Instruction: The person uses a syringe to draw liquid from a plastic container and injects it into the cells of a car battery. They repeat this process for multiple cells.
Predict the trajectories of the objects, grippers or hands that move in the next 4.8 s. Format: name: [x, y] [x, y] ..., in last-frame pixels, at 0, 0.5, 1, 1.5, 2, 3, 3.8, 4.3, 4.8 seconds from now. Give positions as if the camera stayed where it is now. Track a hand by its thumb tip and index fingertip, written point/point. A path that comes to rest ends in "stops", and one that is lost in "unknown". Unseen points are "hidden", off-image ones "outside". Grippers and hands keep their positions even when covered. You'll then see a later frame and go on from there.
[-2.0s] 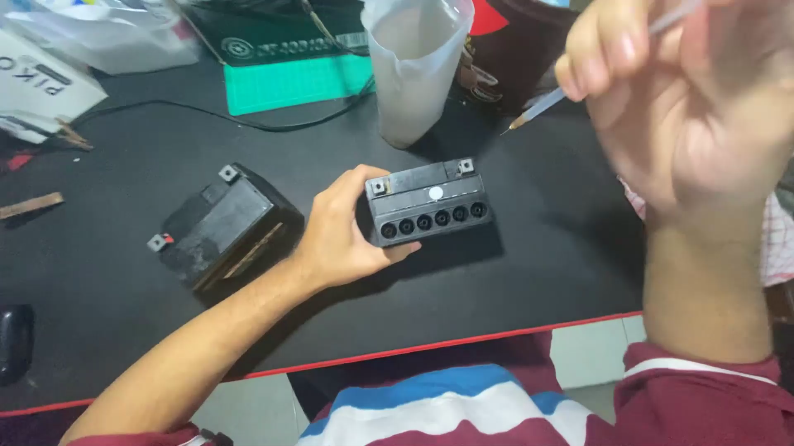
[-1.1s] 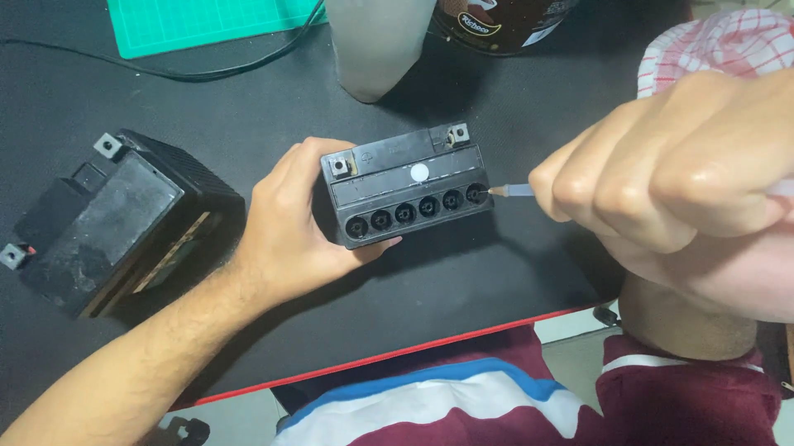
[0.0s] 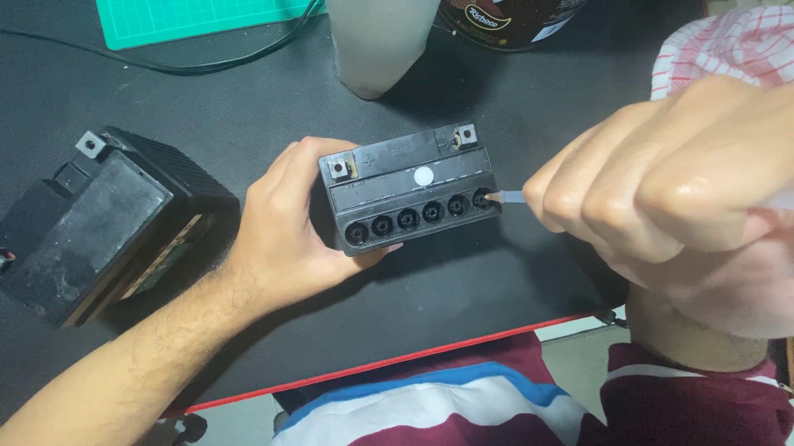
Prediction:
clear plastic syringe: [517, 197] [539, 202] [499, 203] [499, 202] [503, 211] [517, 218] [481, 221] [481, 226] [448, 229]
black battery with six open cells: [411, 190] [410, 189] [410, 190] [416, 193] [422, 192] [436, 190] [442, 189] [449, 188] [449, 188]
left hand: [395, 237]/[357, 162] [394, 237]/[358, 164] [380, 240]/[357, 161] [392, 256]/[358, 137] [397, 258]/[360, 136] [390, 260]/[361, 132] [398, 259]/[355, 130] [401, 255]/[361, 130] [403, 256]/[366, 131]
right hand: [736, 200]/[775, 189] [657, 257]/[777, 182] [665, 224]/[718, 199] [695, 207]/[716, 208] [636, 249]/[718, 214] [671, 292]/[711, 284] [589, 291]/[676, 236] [595, 278]/[669, 258] [577, 300]/[646, 256]

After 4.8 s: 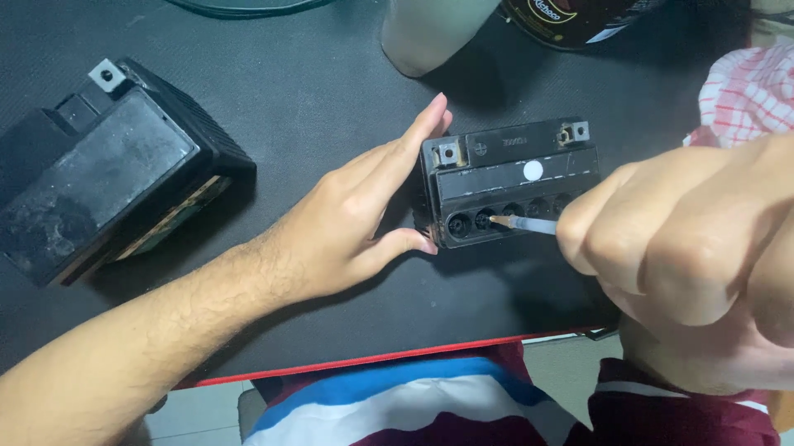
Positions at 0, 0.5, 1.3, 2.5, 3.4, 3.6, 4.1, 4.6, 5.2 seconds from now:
clear plastic syringe: [543, 227] [558, 236] [511, 232] hidden hidden hidden hidden hidden hidden
black battery with six open cells: [512, 182] [515, 181] [515, 176] [487, 146] stops
right hand: [739, 323]/[790, 282] [765, 328]/outside [748, 300]/[688, 347] unknown

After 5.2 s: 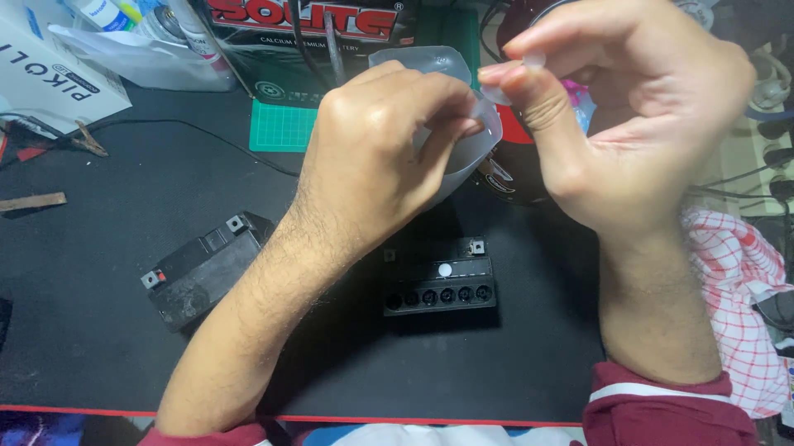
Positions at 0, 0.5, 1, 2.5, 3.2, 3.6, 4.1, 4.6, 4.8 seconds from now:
clear plastic syringe: [486, 99] [484, 93] [495, 99] [496, 108] [492, 103] [499, 106] [496, 107] [507, 104] [504, 106]
left hand: [471, 107]/[458, 119] [475, 100]/[458, 115] [484, 107]/[470, 114] [482, 115]/[469, 114] [453, 128]/[457, 115] [461, 128]/[460, 121] [470, 126]/[461, 122] [465, 116]/[467, 119] [465, 122]/[464, 123]
right hand: [494, 50]/[524, 51] [483, 65]/[516, 70] [510, 51]/[549, 69] [587, 34]/[622, 31] [571, 31]/[595, 33] [588, 23]/[600, 34] [522, 58]/[533, 66] [586, 22]/[596, 39] [570, 42]/[593, 41]

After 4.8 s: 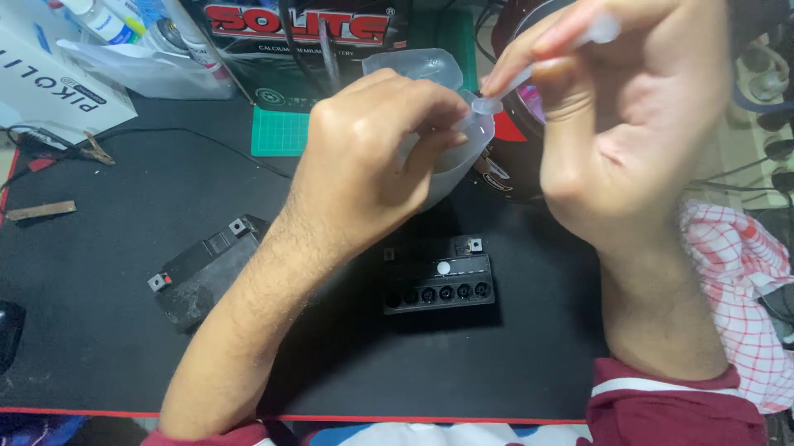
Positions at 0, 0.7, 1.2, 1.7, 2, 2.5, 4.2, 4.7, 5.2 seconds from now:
clear plastic syringe: [489, 104] [488, 110] [478, 110] [487, 113] [477, 114] [474, 113] hidden [605, 253] [513, 307]
left hand: [454, 121]/[453, 122] [458, 125]/[452, 129] [451, 132]/[445, 134] [454, 127]/[448, 129] [445, 135]/[444, 133] [458, 131]/[436, 134] [443, 330]/[407, 233] [414, 320]/[390, 234] [424, 343]/[394, 271]
right hand: [543, 40]/[567, 38] [539, 50]/[577, 39] [508, 54]/[541, 49] [539, 57]/[581, 50] [514, 55]/[550, 54] [484, 64]/[532, 54] unknown

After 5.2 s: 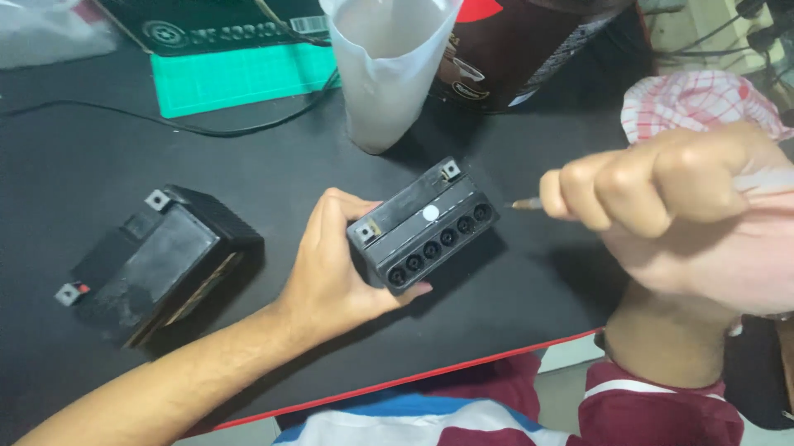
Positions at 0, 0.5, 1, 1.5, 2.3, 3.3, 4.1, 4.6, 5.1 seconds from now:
clear plastic syringe: [541, 203] [515, 207] [579, 199] [569, 201] [473, 258] [450, 259] [460, 258] [487, 242] [475, 247]
black battery with six open cells: [423, 225] [429, 248] [429, 249] [422, 228] [421, 220] stops
left hand: [428, 289]/[374, 216] [418, 310]/[378, 249] [417, 311]/[376, 249] [391, 283]/[379, 203] [380, 275]/[383, 187] stops
right hand: [732, 202]/[721, 199] [682, 190]/[676, 196] [616, 215]/[639, 196] [606, 213]/[630, 208] [490, 276]/[540, 269] [446, 285]/[513, 262] [470, 271]/[512, 262] [543, 234]/[558, 245] [509, 242]/[528, 247]

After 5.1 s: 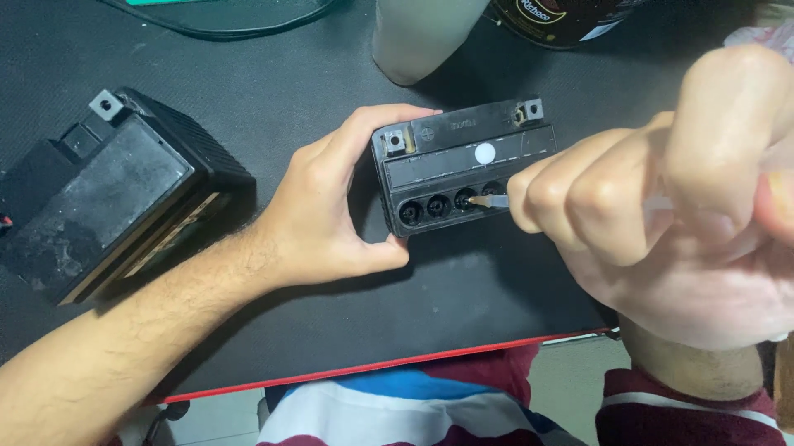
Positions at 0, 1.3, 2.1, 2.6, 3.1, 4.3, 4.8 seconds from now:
clear plastic syringe: [620, 202] [587, 179] [565, 179] [681, 127] hidden hidden hidden
left hand: [403, 234]/[424, 116] [404, 232]/[426, 115] [401, 232]/[425, 114] [430, 243]/[418, 105] [435, 257]/[407, 99] [420, 237]/[399, 92] [419, 236]/[400, 91]
right hand: [776, 191]/[708, 211] outside/[791, 207] outside/[775, 179] outside unknown

